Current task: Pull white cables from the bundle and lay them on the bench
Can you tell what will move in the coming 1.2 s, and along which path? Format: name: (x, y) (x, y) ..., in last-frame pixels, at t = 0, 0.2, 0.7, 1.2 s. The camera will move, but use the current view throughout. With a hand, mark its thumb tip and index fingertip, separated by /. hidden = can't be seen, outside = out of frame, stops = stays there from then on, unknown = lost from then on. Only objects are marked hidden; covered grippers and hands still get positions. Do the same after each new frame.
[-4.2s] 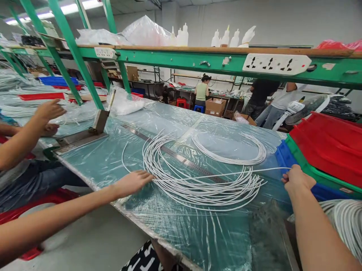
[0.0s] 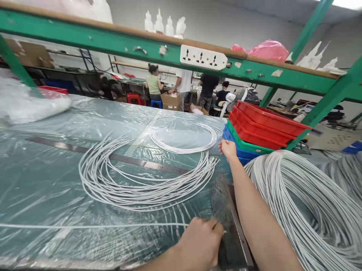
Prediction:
white cable: (85, 227) (73, 241) (71, 225) (76, 224)
left hand: (215, 241)/(215, 239) (220, 239)/(214, 235) (224, 235)/(213, 234) (226, 236)/(212, 232)
right hand: (222, 141)/(218, 144) (219, 142)/(216, 145) (216, 143)/(213, 146) (213, 144)/(211, 148)

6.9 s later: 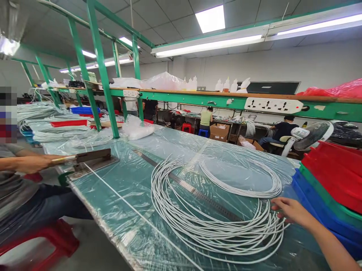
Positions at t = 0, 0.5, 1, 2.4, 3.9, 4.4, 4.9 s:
white cable: hidden hidden (130, 227) (208, 187) hidden hidden hidden
white cable: hidden hidden hidden hidden (70, 170) (81, 174) (142, 204)
right hand: (272, 198)/(271, 202) (272, 198)/(271, 202) (264, 193)/(267, 202) (313, 194)/(312, 196) unknown

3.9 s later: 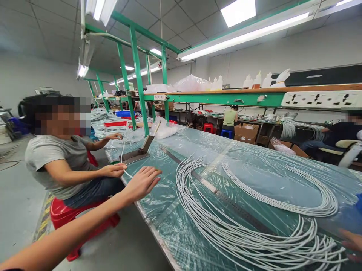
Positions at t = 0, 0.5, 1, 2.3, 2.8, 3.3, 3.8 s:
white cable: (122, 157) (129, 161) (174, 190) (217, 219) (217, 223) (192, 210) (190, 207)
left hand: (159, 179)/(161, 176) (162, 186)/(157, 191) outside outside outside outside outside

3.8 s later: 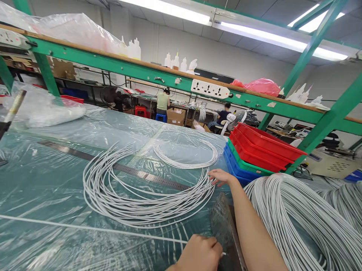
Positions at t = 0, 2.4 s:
white cable: (88, 228) (81, 238)
left hand: (220, 259)/(214, 254) outside/(220, 267)

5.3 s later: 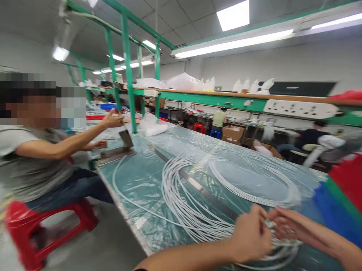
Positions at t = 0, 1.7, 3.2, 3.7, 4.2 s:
white cable: (158, 216) (208, 197) hidden hidden hidden
white cable: hidden hidden (80, 159) (73, 167) (124, 190)
left hand: (266, 232)/(268, 221) (177, 173)/(176, 174) (80, 176)/(83, 173) (86, 189)/(96, 179) (174, 268)/(176, 236)
right hand: (274, 208)/(269, 217) (350, 213)/(345, 211) unknown

